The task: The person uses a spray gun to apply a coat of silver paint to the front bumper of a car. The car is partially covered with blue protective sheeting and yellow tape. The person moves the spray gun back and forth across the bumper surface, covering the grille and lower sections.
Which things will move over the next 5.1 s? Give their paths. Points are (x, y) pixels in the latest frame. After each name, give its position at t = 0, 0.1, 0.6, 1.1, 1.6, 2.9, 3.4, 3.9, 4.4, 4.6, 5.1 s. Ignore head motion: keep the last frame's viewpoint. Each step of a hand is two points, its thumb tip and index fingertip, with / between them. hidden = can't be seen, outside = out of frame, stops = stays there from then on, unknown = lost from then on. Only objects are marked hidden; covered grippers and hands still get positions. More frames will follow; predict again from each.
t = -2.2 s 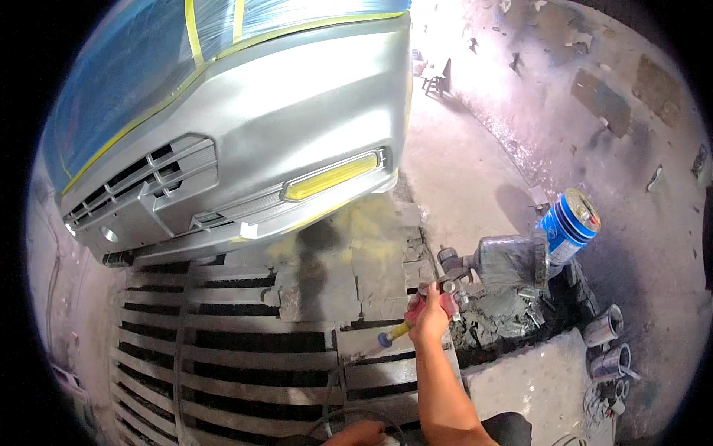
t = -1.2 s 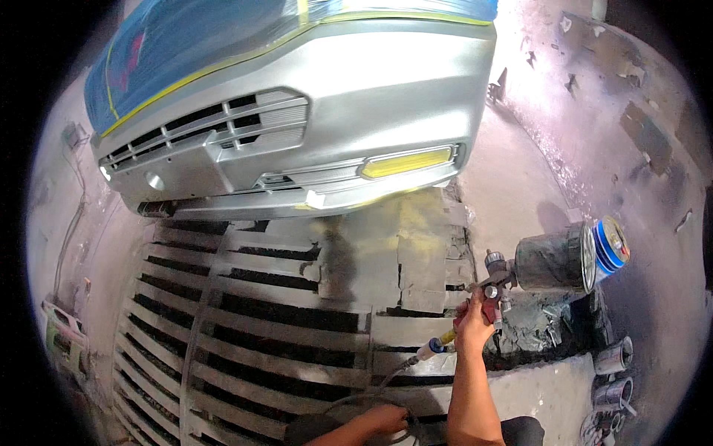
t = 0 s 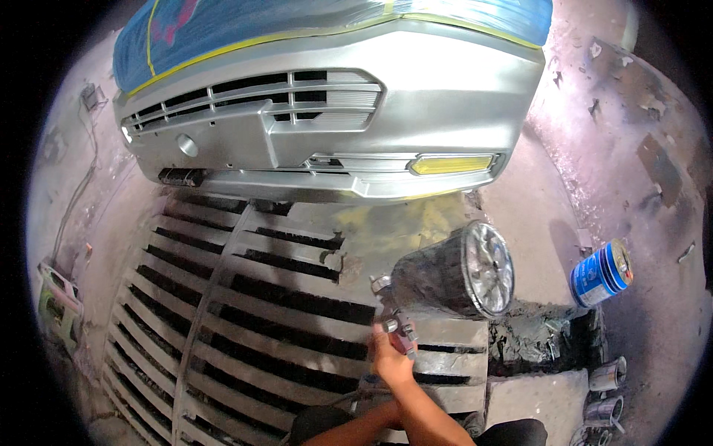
spray gun with dark paint cup: (414, 285) (428, 294) (391, 299) (389, 300) (437, 308) (526, 280) (540, 272) (578, 269) (449, 280) (506, 277) (497, 269)
long gray air hose: (352, 395) (353, 394) (354, 397) (347, 398) (351, 396) (397, 389) (441, 395) (384, 386) (348, 394) (359, 392) (384, 385)
left hand: (423, 418)/(426, 414) (422, 420)/(425, 415) (411, 421)/(416, 414) (414, 423)/(418, 414) (414, 425)/(416, 417) (424, 407)/(417, 402) (434, 398)/(420, 379) (389, 425)/(378, 428) (332, 409)/(320, 410) (347, 408)/(342, 409) (375, 397)/(372, 393)
right hand: (377, 329)/(386, 327) (387, 332)/(396, 330) (353, 335)/(361, 329) (354, 336)/(357, 337) (398, 338)/(392, 347) (486, 307)/(479, 318) (508, 296)/(499, 303) (548, 283)/(542, 283) (425, 308)/(421, 324) (471, 295)/(462, 304) (475, 294)/(467, 303)

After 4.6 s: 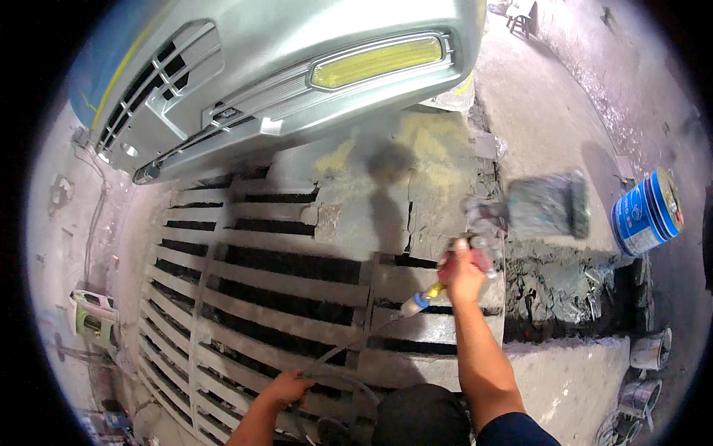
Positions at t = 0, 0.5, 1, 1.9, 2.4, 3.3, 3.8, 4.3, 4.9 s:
spray gun with dark paint cup: (509, 214) (496, 203) (582, 190) (629, 188) (613, 192) (555, 122) (572, 127) (611, 126) (591, 76)
long gray air hose: (329, 366) (356, 359) (373, 347) (442, 343) (475, 354) (504, 339) (493, 354) (471, 366) (502, 330)
left hand: (311, 383)/(310, 384) (340, 374)/(342, 368) (368, 370)/(363, 373) (438, 387)/(416, 389) (528, 390)/(512, 395) (534, 334)/(522, 340) (530, 329)/(516, 335) (557, 359)/(544, 364) (616, 316)/(608, 325)
right hand: (458, 242)/(448, 254) (464, 241)/(455, 254) (544, 214)/(536, 218) (614, 217)/(601, 205) (625, 231)/(615, 219) (545, 147)/(541, 155) (568, 165)/(564, 170) (612, 151)/(604, 148) (591, 91)/(590, 99)

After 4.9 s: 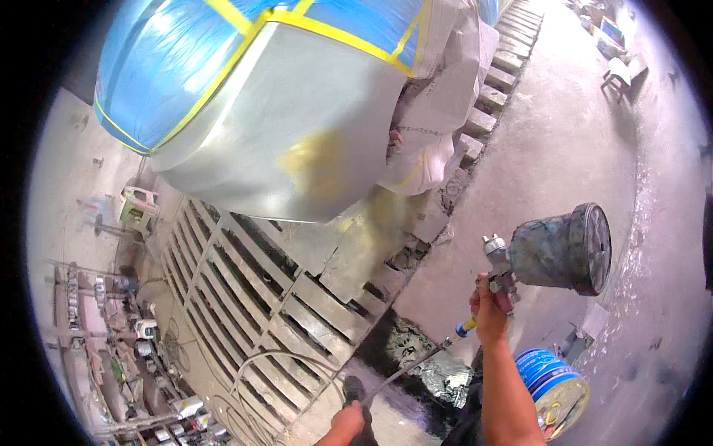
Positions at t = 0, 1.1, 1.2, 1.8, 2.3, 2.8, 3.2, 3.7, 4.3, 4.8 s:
spray gun with dark paint cup: (519, 261) (442, 349) (433, 353) (480, 314) (562, 261) (484, 302) (580, 250) (578, 238) (125, 164) (657, 148)
long gray air hose: (278, 353) (274, 370) (274, 370) (274, 372) (271, 374) (265, 377) (261, 375) (246, 382) (235, 388) (241, 385)
left hand: (358, 413)/(354, 411) outside outside outside outside outside outside outside outside outside
right hand: (479, 283)/(476, 287) (430, 368)/(433, 355) (427, 375)/(429, 361) (443, 346)/(446, 334) (499, 300)/(499, 291) (443, 349)/(440, 336) (497, 319)/(496, 296) (467, 390)/(473, 357) (185, 433)/(227, 445) outside/(497, 440)

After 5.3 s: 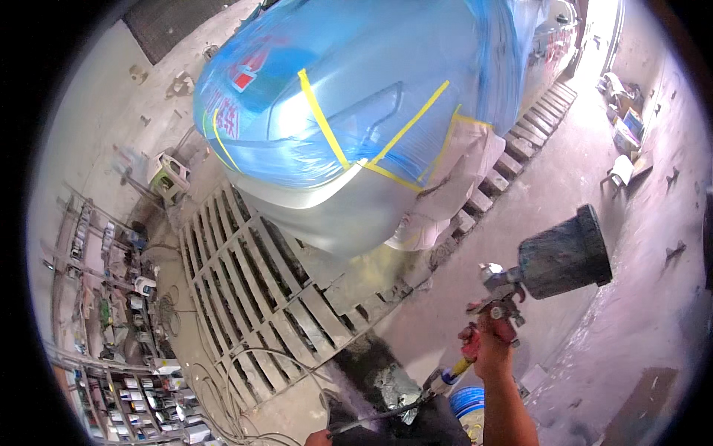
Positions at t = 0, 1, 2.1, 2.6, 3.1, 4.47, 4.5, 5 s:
spray gun with dark paint cup: (521, 279) (480, 271) (464, 288) (456, 321) (395, 353) (430, 345) (423, 349) (455, 335)
long gray air hose: (261, 349) (284, 344) (302, 339) (292, 345) (291, 347) (283, 346) stops
left hand: (331, 441)/(328, 438) (357, 429)/(351, 425) (373, 421)/(369, 416) (333, 439)/(328, 434) (329, 431)/(326, 429) (340, 429)/(337, 422) stops
right hand: (477, 315)/(475, 308) (460, 299)/(456, 298) (447, 306)/(445, 307) (424, 332)/(430, 326) (381, 361)/(383, 354) (401, 344)/(406, 337) (396, 348)/(400, 340) (424, 338)/(427, 331)

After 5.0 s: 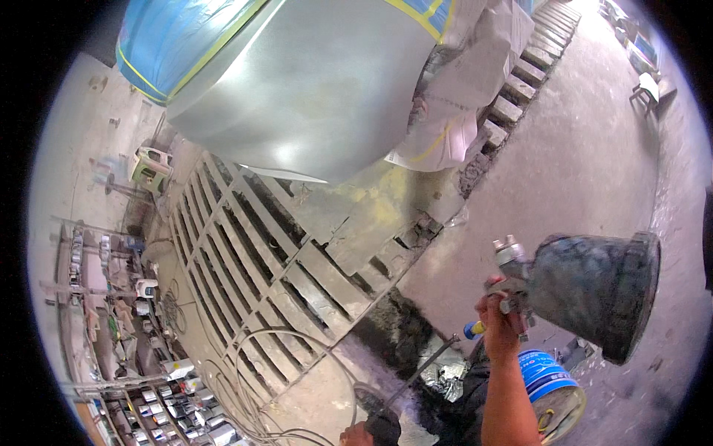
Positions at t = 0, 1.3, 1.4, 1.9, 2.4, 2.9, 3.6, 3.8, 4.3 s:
spray gun with dark paint cup: (541, 285) (490, 305) (541, 289) (485, 290) (521, 251) (464, 248) (400, 346) (452, 353) (388, 440)
long gray air hose: (276, 329) (267, 332) (266, 332) (274, 327) (293, 323) (312, 325) (274, 330) (240, 337) (200, 376)
left hand: (370, 434)/(365, 424) (370, 438)/(365, 431) (370, 439)/(365, 431) (369, 438)/(365, 432) (367, 433)/(363, 426) (359, 418)/(355, 410) (335, 439)/(331, 433) outside outside
right hand: (489, 298)/(492, 284) (445, 324)/(445, 311) (473, 313)/(472, 299) (448, 322)/(449, 309) (478, 275)/(477, 272) (433, 270)/(433, 268) (394, 367)/(395, 351) (420, 384)/(420, 367) outside/(351, 443)

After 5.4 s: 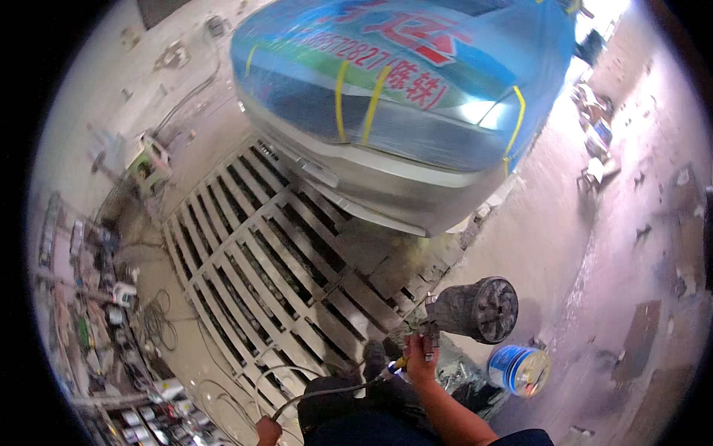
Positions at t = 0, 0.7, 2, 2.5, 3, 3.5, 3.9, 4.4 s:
spray gun with dark paint cup: (450, 314) (413, 342) (404, 391) (373, 369) (365, 359) (380, 371) (391, 374) (394, 378)
long gray air hose: (283, 368) (262, 338) (238, 341) hidden hidden hidden hidden hidden
left hand: (274, 425)/(270, 425) (234, 337)/(232, 334) (232, 339)/(229, 336) (229, 328)/(229, 325) (224, 323)/(227, 321) (235, 316)/(236, 312) (265, 378)/(277, 372) unknown
right hand: (410, 340)/(410, 339) (367, 337)/(363, 340) (352, 388)/(358, 387) (328, 374)/(336, 375) (326, 369)/(336, 368) (339, 384)/(355, 382) (350, 388)/(364, 385) (354, 389)/(362, 388)

